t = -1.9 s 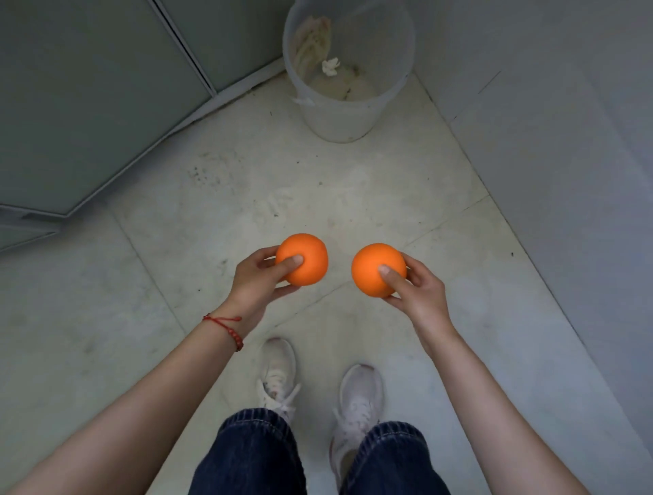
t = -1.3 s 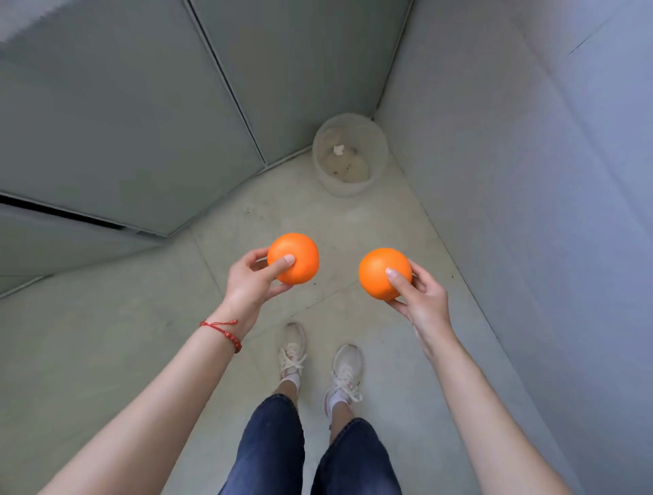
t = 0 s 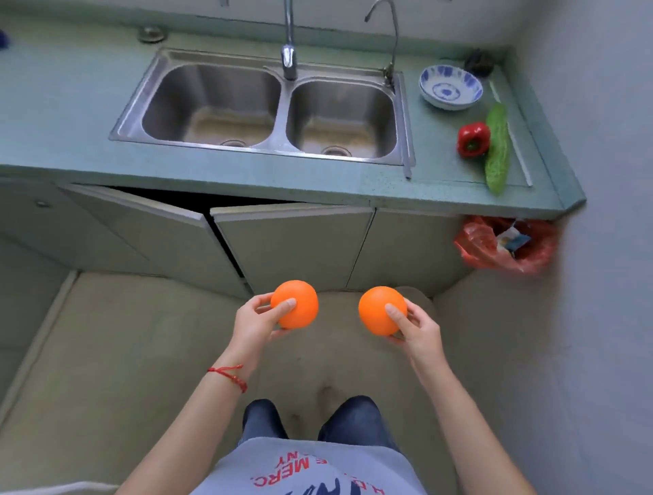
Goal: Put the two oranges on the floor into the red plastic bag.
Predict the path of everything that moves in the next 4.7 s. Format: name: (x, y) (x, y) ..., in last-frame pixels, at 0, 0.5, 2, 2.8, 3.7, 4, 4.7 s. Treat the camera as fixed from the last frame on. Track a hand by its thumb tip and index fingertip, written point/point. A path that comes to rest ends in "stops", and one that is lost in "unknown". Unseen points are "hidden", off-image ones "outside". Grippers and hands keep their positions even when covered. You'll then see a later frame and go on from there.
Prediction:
orange: (295, 304) (220, 372) outside hidden hidden hidden hidden
orange: (383, 310) (310, 292) outside outside hidden hidden hidden
left hand: (294, 301)/(282, 295) (214, 374)/(198, 376) outside unknown
right hand: (387, 307)/(393, 296) (309, 290)/(310, 275) outside unknown

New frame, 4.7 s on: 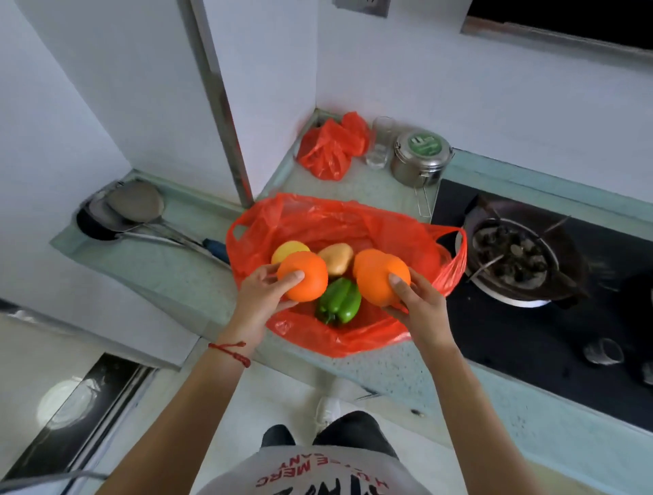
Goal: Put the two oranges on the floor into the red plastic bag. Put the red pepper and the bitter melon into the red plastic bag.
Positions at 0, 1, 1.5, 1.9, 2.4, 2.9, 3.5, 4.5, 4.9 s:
orange: (303, 276) (330, 229) (330, 227) (330, 228) (330, 228) (330, 228) hidden hidden hidden
orange: (384, 280) (366, 237) (366, 235) (366, 235) (366, 235) (366, 235) hidden hidden hidden
left hand: (299, 271)/(286, 264) (334, 226)/(323, 219) (332, 221)/(320, 213) (325, 224)/(320, 214) (347, 270)/(346, 256) (442, 396)/(441, 369) outside outside unknown
right hand: (390, 277)/(397, 266) (362, 228)/(380, 224) (366, 223)/(384, 220) (371, 229)/(390, 220) (393, 286)/(414, 280) (501, 474)/(536, 470) outside unknown

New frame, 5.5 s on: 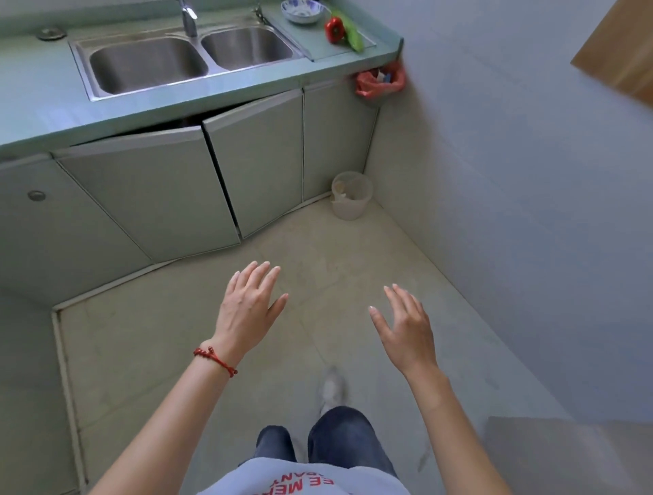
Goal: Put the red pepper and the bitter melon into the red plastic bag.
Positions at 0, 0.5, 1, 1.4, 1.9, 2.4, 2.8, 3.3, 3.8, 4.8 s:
red bell pepper: (335, 31) (335, 31) (335, 31) (335, 31) (335, 31) (335, 31) (335, 31) (335, 29) (336, 24) (325, 42)
left hand: (284, 295)/(272, 280) (318, 173)/(303, 171) (319, 107)/(308, 101) (320, 66)/(312, 56) (336, 34)/(325, 29) (334, 20)/(325, 17) (329, 17)/(319, 34) (335, 22)/(328, 36) (335, 21)/(332, 30) (324, 37)/(315, 50)
right hand: (373, 307)/(386, 285) (382, 174)/(388, 172) (367, 107)/(376, 109) (366, 72)/(374, 68) (370, 39)/(377, 37) (363, 24)/(368, 23) (353, 20)/(358, 26) (347, 26)/(351, 32) (347, 25)/(350, 30) (354, 29)/(351, 30)

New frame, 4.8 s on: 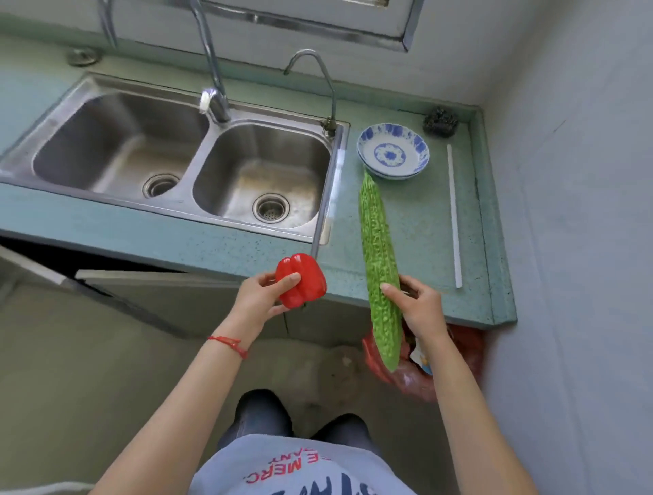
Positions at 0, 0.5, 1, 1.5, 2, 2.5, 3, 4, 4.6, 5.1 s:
red bell pepper: (301, 281) (109, 357) outside outside outside hidden hidden hidden hidden hidden
green bitter melon: (381, 269) (204, 295) outside outside outside outside hidden hidden hidden hidden
left hand: (298, 276)/(289, 274) (95, 359)/(95, 354) outside outside outside unknown
right hand: (381, 286)/(386, 274) (202, 315)/(209, 292) outside outside outside unknown

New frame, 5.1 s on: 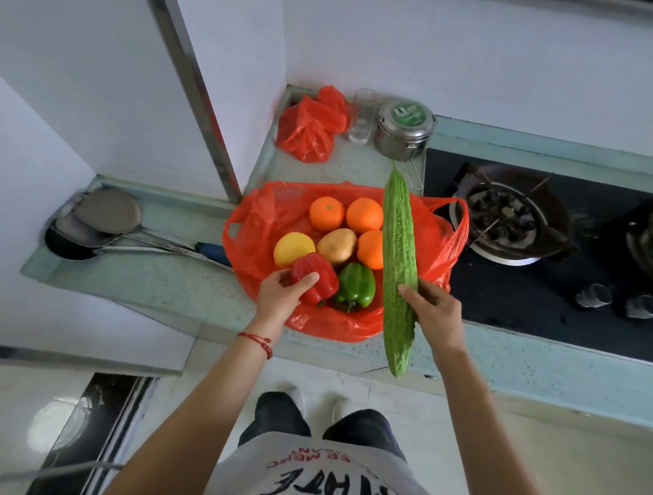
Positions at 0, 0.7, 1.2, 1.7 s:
green bitter melon: (400, 269) (396, 253) (366, 234) (346, 235)
left hand: (316, 274)/(301, 270) (318, 271)/(306, 292) (291, 259)/(287, 258) (276, 259)/(277, 255)
right hand: (401, 285)/(403, 274) (397, 265)/(399, 253) (368, 241)/(370, 232) (342, 237)/(349, 234)

